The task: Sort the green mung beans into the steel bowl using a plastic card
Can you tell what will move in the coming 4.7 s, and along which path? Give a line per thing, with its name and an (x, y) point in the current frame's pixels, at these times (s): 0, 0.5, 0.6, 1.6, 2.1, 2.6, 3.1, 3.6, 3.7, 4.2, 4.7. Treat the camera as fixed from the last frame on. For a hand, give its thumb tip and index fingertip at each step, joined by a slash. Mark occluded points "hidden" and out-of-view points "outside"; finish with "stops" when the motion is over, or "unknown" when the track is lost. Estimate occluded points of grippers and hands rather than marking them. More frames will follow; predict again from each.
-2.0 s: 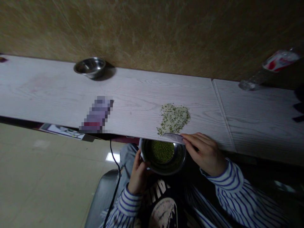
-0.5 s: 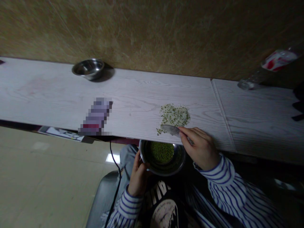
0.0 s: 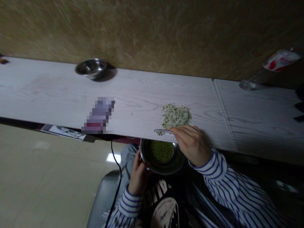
clear semicircular plastic card: (164, 132) (171, 135) (172, 137) (173, 136) (170, 137) (169, 138) (169, 138) (169, 136) (168, 136) (166, 136) (164, 136)
right hand: (175, 133)/(167, 131) (183, 138)/(175, 135) (185, 139)/(177, 137) (184, 138)/(177, 135) (182, 140)/(176, 136) (181, 140)/(175, 137) (181, 140)/(175, 137) (181, 139)/(174, 135) (181, 138)/(173, 135) (179, 138)/(172, 135) (177, 138)/(169, 135)

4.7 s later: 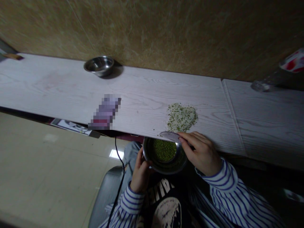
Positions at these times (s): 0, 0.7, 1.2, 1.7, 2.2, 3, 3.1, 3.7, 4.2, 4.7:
steel bowl of green mung beans: (166, 152) (165, 152) (165, 152) (159, 150) (154, 149) (162, 151) (162, 151) (167, 151) stops
clear semicircular plastic card: (170, 136) (171, 136) (175, 131) (164, 128) (159, 133) (163, 130) (166, 129) (178, 122) (186, 127) (183, 132)
left hand: (151, 161)/(146, 146) (150, 160)/(145, 145) (150, 160)/(145, 145) (145, 160)/(140, 145) (140, 158)/(136, 144) (149, 157)/(144, 144) (149, 157)/(143, 144) (153, 156)/(149, 144) stops
right hand: (183, 138)/(175, 135) (183, 137)/(175, 135) (187, 134)/(181, 130) (173, 130)/(167, 126) (170, 133)/(163, 130) (173, 135)/(167, 130) (175, 133)/(170, 128) (187, 125)/(181, 120) (197, 131)/(191, 127) (195, 138)/(189, 134)

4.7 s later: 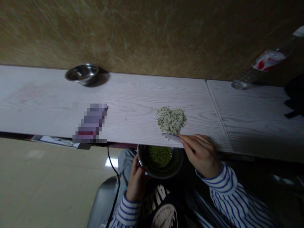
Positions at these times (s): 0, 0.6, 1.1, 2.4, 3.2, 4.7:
clear semicircular plastic card: (171, 136) (174, 141) (171, 148) (172, 134) (169, 130) (171, 136)
right hand: (184, 141)/(178, 137) (187, 144)/(181, 142) (184, 149)/(178, 146) (183, 138)/(177, 134) (179, 134)/(172, 129) (183, 139)/(177, 135)

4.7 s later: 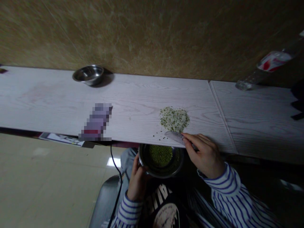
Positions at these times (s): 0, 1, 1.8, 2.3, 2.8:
steel bowl of green mung beans: (161, 156) (161, 156) (153, 155) (153, 157) (162, 167)
clear semicircular plastic card: (174, 136) (171, 134) (166, 132) (157, 135) (167, 137)
left hand: (147, 164)/(141, 151) (147, 165)/(141, 151) (139, 164)/(134, 151) (137, 165)/(134, 151) (143, 172)/(140, 156)
right hand: (186, 139)/(180, 135) (184, 137)/(178, 133) (177, 134)/(170, 131) (168, 133)/(160, 130) (179, 136)/(173, 132)

